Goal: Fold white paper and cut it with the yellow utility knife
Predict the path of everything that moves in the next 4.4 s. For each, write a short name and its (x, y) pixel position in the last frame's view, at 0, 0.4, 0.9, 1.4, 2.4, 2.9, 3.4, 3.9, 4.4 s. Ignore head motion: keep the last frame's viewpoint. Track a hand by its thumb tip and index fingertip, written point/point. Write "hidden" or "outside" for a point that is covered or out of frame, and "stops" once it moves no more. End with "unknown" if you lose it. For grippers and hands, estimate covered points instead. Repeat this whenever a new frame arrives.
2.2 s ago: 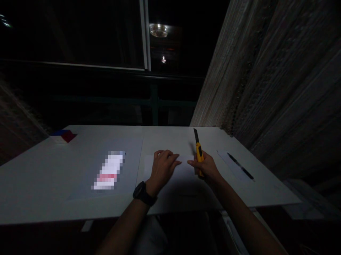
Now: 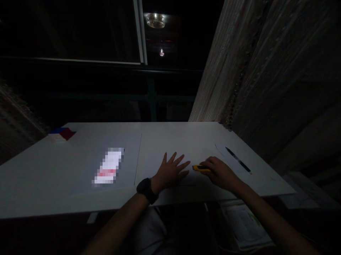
yellow utility knife: (201, 169) (203, 170) (202, 171) (202, 172) (203, 173) (204, 174) (203, 173) (204, 175) (204, 178)
left hand: (188, 172)/(191, 162) (186, 165)/(187, 155) (189, 170)/(190, 157) (189, 167)/(188, 155) (189, 167)/(188, 155) (186, 162)/(184, 152) (175, 165)/(175, 154) unknown
right hand: (204, 172)/(200, 167) (204, 172)/(199, 166) (204, 174)/(198, 168) (204, 175)/(199, 168) (206, 177)/(202, 171) (206, 177)/(202, 171) (206, 178)/(202, 171) (208, 179)/(203, 173) (207, 182)/(202, 176)

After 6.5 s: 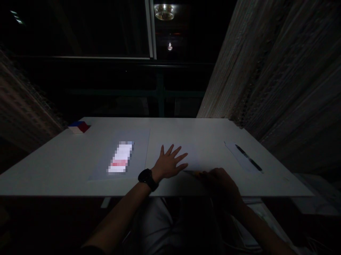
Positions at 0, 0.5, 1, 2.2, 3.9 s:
yellow utility knife: (204, 175) (203, 175) (202, 175) hidden (195, 173)
folded white paper: (174, 160) (174, 159) (173, 159) (176, 170) (177, 159)
left hand: (186, 167)/(188, 154) (183, 162)/(184, 150) (175, 162)/(176, 151) (192, 169)/(193, 166) (175, 165)/(176, 154)

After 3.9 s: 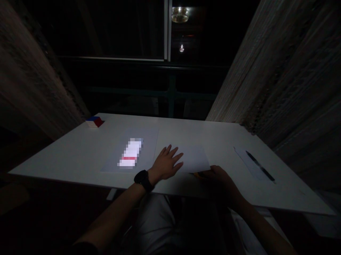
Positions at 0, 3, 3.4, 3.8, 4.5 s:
yellow utility knife: (201, 175) (208, 181) (225, 166) (230, 164) (222, 158)
folded white paper: (184, 159) (183, 162) (182, 167) (189, 186) (183, 160)
left hand: (182, 165)/(183, 154) (182, 163)/(184, 151) (194, 188)/(194, 165) (186, 200)/(196, 193) (172, 153)/(173, 153)
right hand: (206, 180)/(199, 173) (209, 177)/(209, 182) (230, 172)/(224, 164) (233, 168)/(230, 161) (209, 157)/(209, 152)

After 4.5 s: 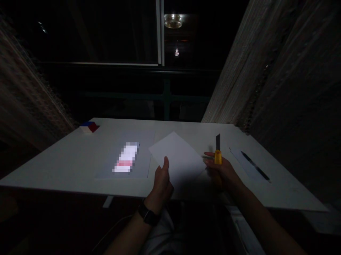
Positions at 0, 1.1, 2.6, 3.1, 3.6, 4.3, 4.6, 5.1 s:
yellow utility knife: (218, 159) (211, 150) (227, 172) (210, 165) (209, 171) (210, 176) stops
folded white paper: (179, 163) (192, 173) (186, 172) (181, 159) (180, 163) stops
left hand: (168, 157)/(170, 156) (196, 156)/(193, 156) (193, 152)/(192, 153) (194, 147)/(194, 141) (195, 171)/(196, 158) (192, 163)/(192, 153) (188, 159)/(189, 150) (188, 161)/(189, 151)
right hand: (205, 160)/(205, 154) (200, 155)/(202, 152) (225, 177)/(222, 169) (207, 166)/(205, 163) (208, 174)/(204, 169) (210, 176)/(205, 171) (209, 176)/(205, 172) unknown

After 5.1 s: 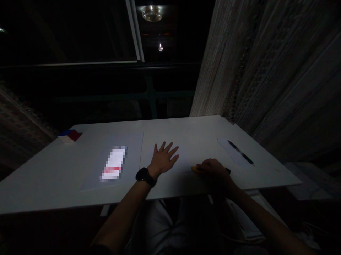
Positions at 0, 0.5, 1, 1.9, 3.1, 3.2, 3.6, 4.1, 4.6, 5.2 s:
yellow utility knife: (202, 168) (202, 169) (202, 169) (203, 172) (204, 175) (204, 175) (202, 175) (200, 177) (234, 146) (230, 149)
folded white paper: (170, 159) (171, 160) (171, 160) hidden hidden (173, 160) (173, 159) (173, 159) (171, 168) (172, 162)
left hand: (178, 157)/(179, 148) (184, 159)/(185, 149) (186, 160)/(187, 149) unknown

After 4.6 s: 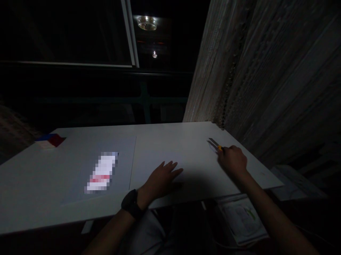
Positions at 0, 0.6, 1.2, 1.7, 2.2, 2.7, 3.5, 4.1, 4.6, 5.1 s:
yellow utility knife: (224, 151) (221, 153) (224, 159) stops
folded white paper: (164, 174) (166, 168) (167, 148) (171, 156) (170, 157) (165, 159) (135, 156) (147, 154) (157, 152) (159, 154)
left hand: (179, 185)/(182, 170) (175, 173)/(178, 172) (149, 141)/(152, 144) (145, 138)/(145, 137) (145, 140)/(145, 139) (134, 142)/(135, 139) (109, 170)/(94, 165) (111, 165)/(98, 164) (135, 164)/(129, 157) (141, 172)/(132, 162)
right hand: (220, 150)/(223, 152) (215, 151)/(218, 150) (179, 152)/(177, 149) (176, 150)/(176, 149) (176, 149)/(177, 151) (170, 151)/(177, 154) (143, 148)/(146, 151) unknown

